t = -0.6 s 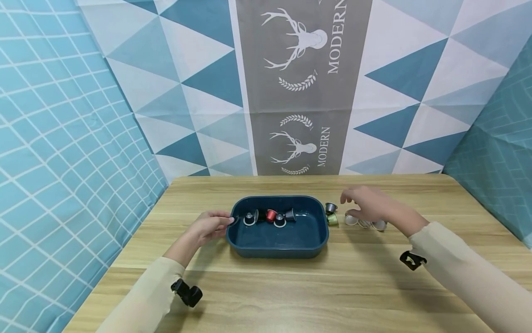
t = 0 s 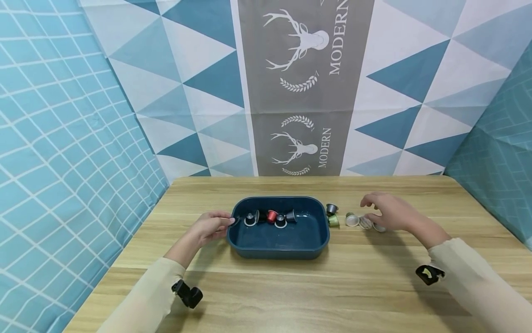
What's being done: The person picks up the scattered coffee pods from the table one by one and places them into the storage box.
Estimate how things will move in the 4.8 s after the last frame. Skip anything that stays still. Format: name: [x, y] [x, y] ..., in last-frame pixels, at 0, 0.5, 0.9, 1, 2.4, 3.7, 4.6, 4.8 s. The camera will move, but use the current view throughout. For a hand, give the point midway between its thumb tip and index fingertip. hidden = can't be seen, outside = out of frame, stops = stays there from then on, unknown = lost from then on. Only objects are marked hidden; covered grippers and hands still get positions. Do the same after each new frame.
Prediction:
dark coffee pod with grey foil lid: [380, 227] [380, 227] [380, 224] [381, 223] [384, 216] [367, 209] [357, 206] [354, 204]
right hand: [360, 214] [374, 219] [376, 224] [375, 225] [376, 219] [360, 212] [350, 211] [347, 209]

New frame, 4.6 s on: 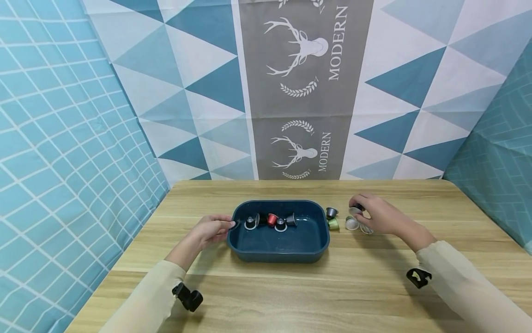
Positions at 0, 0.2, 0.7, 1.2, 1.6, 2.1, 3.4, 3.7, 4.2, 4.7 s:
dark coffee pod with grey foil lid: [357, 209] [353, 207] [347, 204] [337, 202] [329, 199] [318, 200] [282, 201] [272, 203] [257, 213] [255, 221]
right hand: [349, 214] [347, 212] [341, 209] [330, 205] [322, 204] [311, 203] [274, 204] [264, 206] [253, 217] [244, 225]

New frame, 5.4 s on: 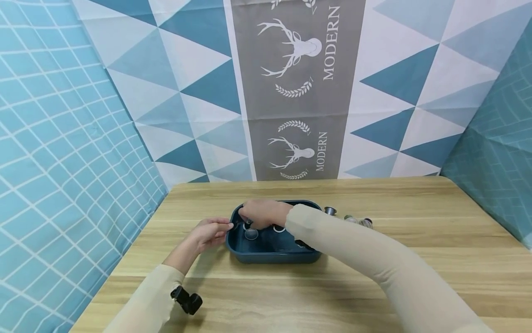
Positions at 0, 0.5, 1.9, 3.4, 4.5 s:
right hand: [243, 226] [255, 226] [325, 214] [358, 224] [357, 225]

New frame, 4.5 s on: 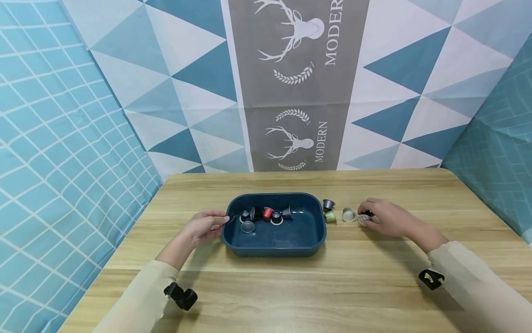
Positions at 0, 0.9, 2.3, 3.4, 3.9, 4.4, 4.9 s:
dark blue coffee pod: [365, 216] [357, 214] [337, 206] [315, 203] [302, 204] [292, 204] [282, 206]
right hand: [357, 221] [350, 217] [330, 209] [306, 206] [294, 206] [283, 208] [274, 209]

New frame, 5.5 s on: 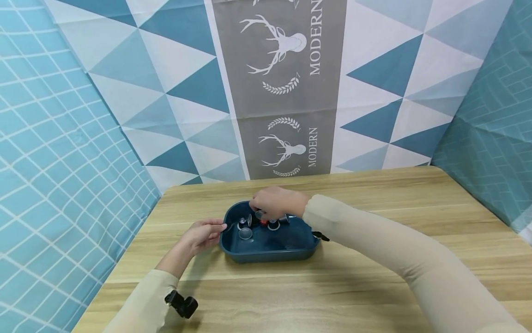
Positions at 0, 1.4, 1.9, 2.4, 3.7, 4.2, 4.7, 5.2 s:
dark blue coffee pod: [260, 213] [255, 228] stops
right hand: [255, 217] [259, 217] [278, 209] [296, 209] [332, 214] [335, 216] [336, 218] [337, 221]

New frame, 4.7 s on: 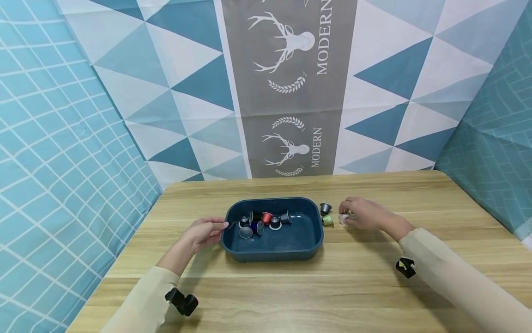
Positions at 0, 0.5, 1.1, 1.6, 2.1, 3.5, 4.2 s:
olive metallic coffee pod with silver lid: [344, 218] [348, 218] [353, 217] [355, 218] [353, 218] [348, 214] [345, 210]

